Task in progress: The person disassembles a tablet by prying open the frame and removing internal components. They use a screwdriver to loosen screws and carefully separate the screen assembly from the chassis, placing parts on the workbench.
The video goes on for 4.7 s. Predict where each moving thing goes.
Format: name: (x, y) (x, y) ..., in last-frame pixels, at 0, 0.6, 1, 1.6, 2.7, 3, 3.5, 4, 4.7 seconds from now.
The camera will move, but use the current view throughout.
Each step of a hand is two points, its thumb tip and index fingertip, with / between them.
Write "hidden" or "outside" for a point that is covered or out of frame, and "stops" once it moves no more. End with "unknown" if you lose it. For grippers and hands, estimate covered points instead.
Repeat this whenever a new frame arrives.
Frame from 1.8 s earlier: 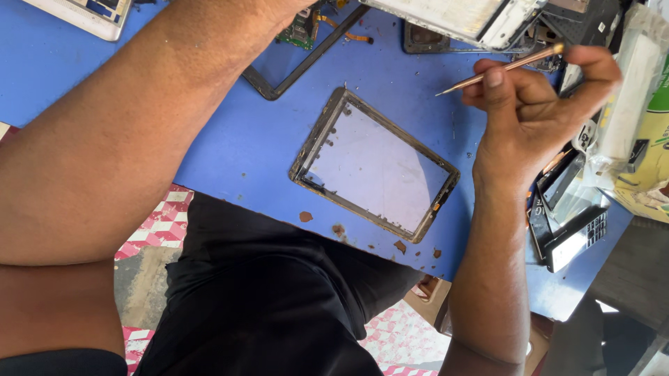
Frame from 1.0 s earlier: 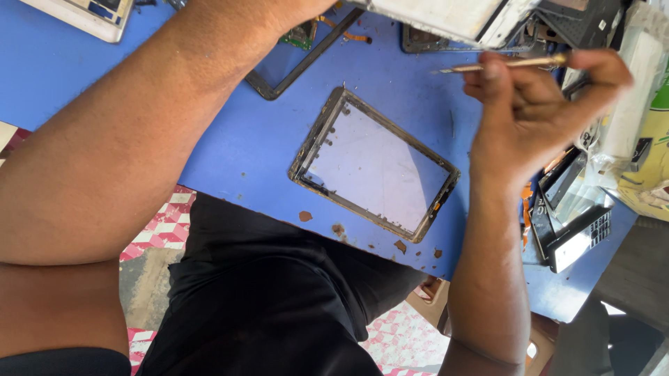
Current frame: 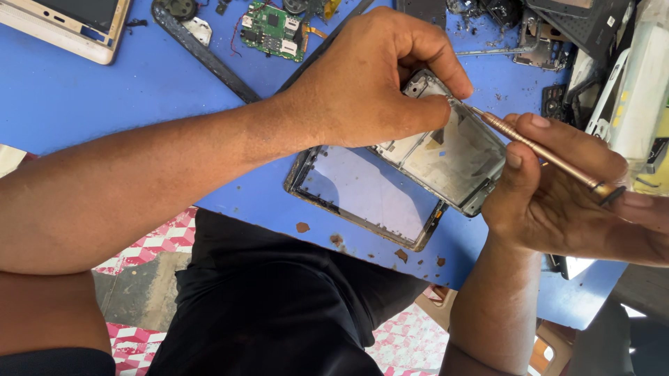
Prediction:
copper-colored precision screwdriver: (541, 151) (522, 152) (517, 152) (512, 150) (507, 151) (509, 149) stops
silver metal phone chassis: (443, 144) (437, 144) (434, 144) (430, 143) (428, 144) stops
left hand: (439, 111)/(457, 97) (440, 110)/(456, 97) (439, 109)/(451, 97) (436, 107)/(447, 97) (433, 106)/(442, 98) stops
right hand: (527, 142)/(602, 126) (515, 141)/(608, 160) (511, 141)/(638, 193) (503, 139)/(596, 159) (499, 139)/(602, 172) (499, 140)/(576, 152) (496, 135)/(532, 130) (498, 136)/(549, 142) (498, 136)/(558, 143)

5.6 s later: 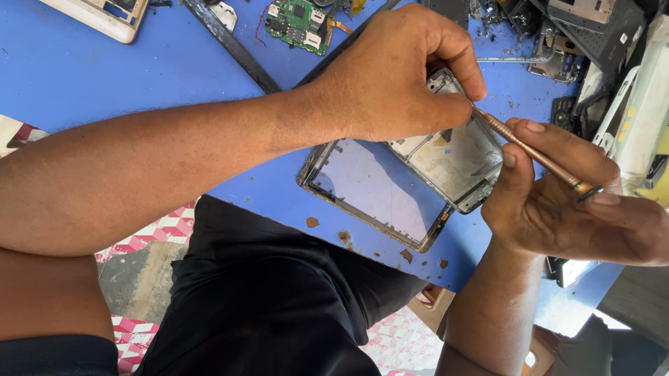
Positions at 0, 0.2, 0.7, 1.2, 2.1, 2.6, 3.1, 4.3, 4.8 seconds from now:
copper-colored precision screwdriver: (532, 151) (532, 151) (529, 150) (520, 123) (519, 112) hidden hidden (529, 121) (513, 126)
silver metal phone chassis: (451, 142) (451, 142) (450, 143) (438, 139) (445, 139) (303, 107) (288, 91) (444, 142) (439, 141)
left hand: (460, 108)/(468, 100) (461, 107)/(467, 101) (458, 109)/(464, 101) (445, 107)/(453, 96) (435, 106)/(468, 66) (310, 67)/(318, 18) (268, 27)/outside (438, 107)/(434, 104) (441, 109)/(435, 104)
right hand: (523, 143)/(583, 151) (525, 142)/(584, 151) (521, 138)/(612, 171) (516, 112)/(601, 142) (511, 103)/(608, 125) (354, 53)/(435, 63) (305, 20)/(396, 26) (494, 109)/(605, 134) (493, 111)/(601, 139)

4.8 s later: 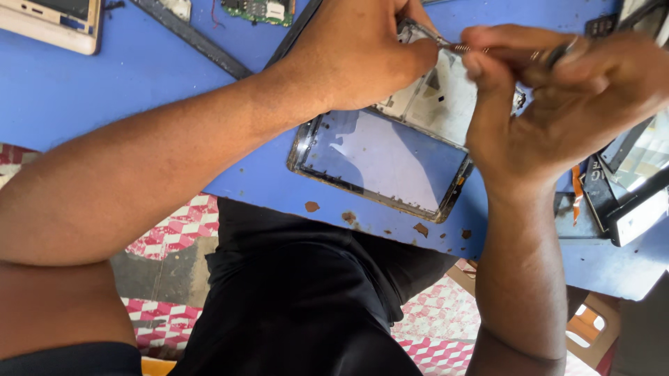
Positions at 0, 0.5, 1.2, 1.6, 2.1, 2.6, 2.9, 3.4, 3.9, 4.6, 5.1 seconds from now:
copper-colored precision screwdriver: (504, 52) (496, 42) (495, 81) (495, 81) (495, 81) (495, 81) (495, 81) hidden hidden hidden hidden
silver metal phone chassis: (434, 89) (433, 86) (445, 98) (451, 92) (442, 99) (444, 100) (445, 102) (454, 98) (450, 96) (443, 99) (451, 93)
left hand: (431, 54)/(425, 50) (430, 50)/(424, 49) (435, 53)/(472, 11) (437, 52)/(477, 11) (437, 61)/(475, 22) (440, 60)/(474, 8) (437, 67)/(472, 25) (448, 70)/(483, 33) (448, 66)/(485, 22) (437, 73)/(482, 30) (437, 50)/(467, 17)
right hand: (482, 43)/(596, 40) (475, 35)/(558, 51) (585, 53)/(608, 17) (453, 86)/(496, 52) (473, 66)/(475, 58) (465, 77)/(482, 58) (476, 69)/(480, 59) (491, 61)/(493, 57) (482, 63)/(494, 56) (476, 68)/(477, 60) (544, 50)/(543, 31)

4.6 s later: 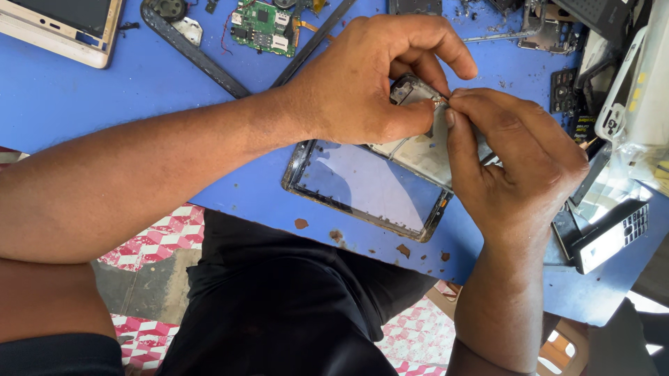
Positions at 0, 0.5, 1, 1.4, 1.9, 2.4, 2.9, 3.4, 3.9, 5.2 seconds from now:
copper-colored precision screwdriver: hidden hidden (482, 134) (610, 122) (489, 117) (485, 117) (535, 158) (509, 103) (519, 111) (507, 106)
silver metal phone chassis: (429, 136) (436, 130) (476, 68) (458, 89) (439, 102) (437, 104) (431, 104) (445, 95) (426, 121) (420, 127)
left hand: (424, 111)/(466, 77) (424, 90)/(453, 63) (446, 12)/(447, 17) (418, 56)/(447, 11) (428, 72)/(454, 58) (433, 73)/(458, 50) (415, 69)/(437, 52) (420, 70)/(444, 42) (416, 95)/(441, 69) (423, 100)/(443, 69)
right hand: (460, 110)/(460, 103) (523, 97)/(522, 81) (491, 138)/(516, 145) (596, 116)/(642, 106) (472, 101)/(517, 102) (469, 99)/(510, 104) (472, 100)/(515, 104) (434, 86)/(469, 93) (445, 93)/(473, 106) (459, 111)/(464, 99)

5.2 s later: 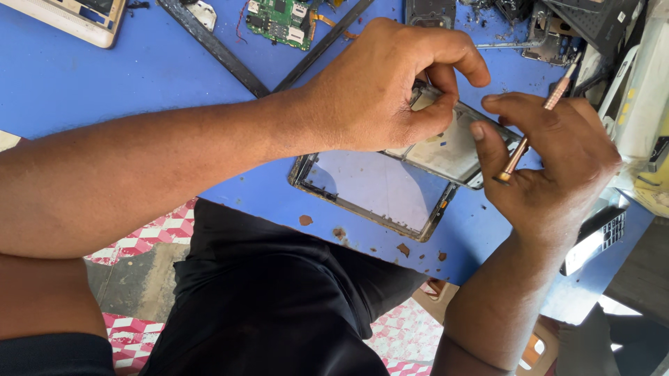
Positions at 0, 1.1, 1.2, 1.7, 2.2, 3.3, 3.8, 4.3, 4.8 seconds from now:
copper-colored precision screwdriver: (538, 120) (532, 114) (529, 114) (521, 114) (526, 113) (543, 129) (541, 125) stops
left hand: (453, 108)/(478, 78) (443, 108)/(473, 85) (444, 108)/(473, 84) (442, 107)/(472, 87) (443, 108)/(475, 86) (454, 117)/(468, 106) (444, 110)/(472, 100) (443, 112)/(465, 98) (448, 117)/(450, 105)
right hand: (485, 121)/(494, 110) (484, 113)/(487, 109) (481, 114)/(487, 111) (477, 114)/(479, 112) (481, 115)/(483, 113) (490, 115)/(497, 122) stops

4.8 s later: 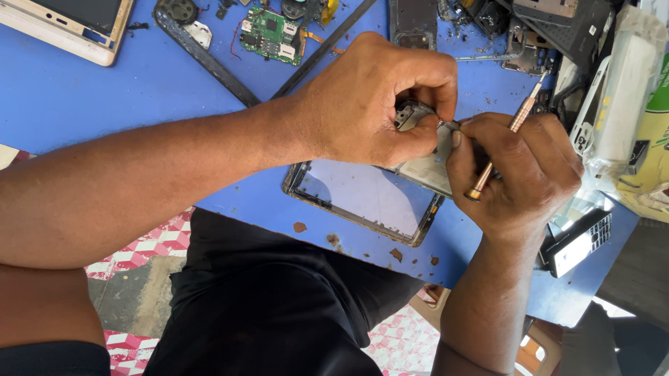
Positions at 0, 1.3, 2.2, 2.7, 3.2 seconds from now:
copper-colored precision screwdriver: (511, 132) (511, 128) (542, 181) (536, 185) (527, 170)
silver metal phone chassis: (431, 151) (434, 151) (458, 164) (457, 169) (451, 166)
left hand: (427, 128)/(428, 117) (426, 125)/(432, 112) (427, 153)/(427, 154) (431, 159)/(426, 165) (428, 150)/(429, 148)
right hand: (470, 131)/(470, 132) (465, 125)/(470, 129) (468, 147)/(493, 159) (471, 154)/(484, 168) (469, 146)/(483, 153)

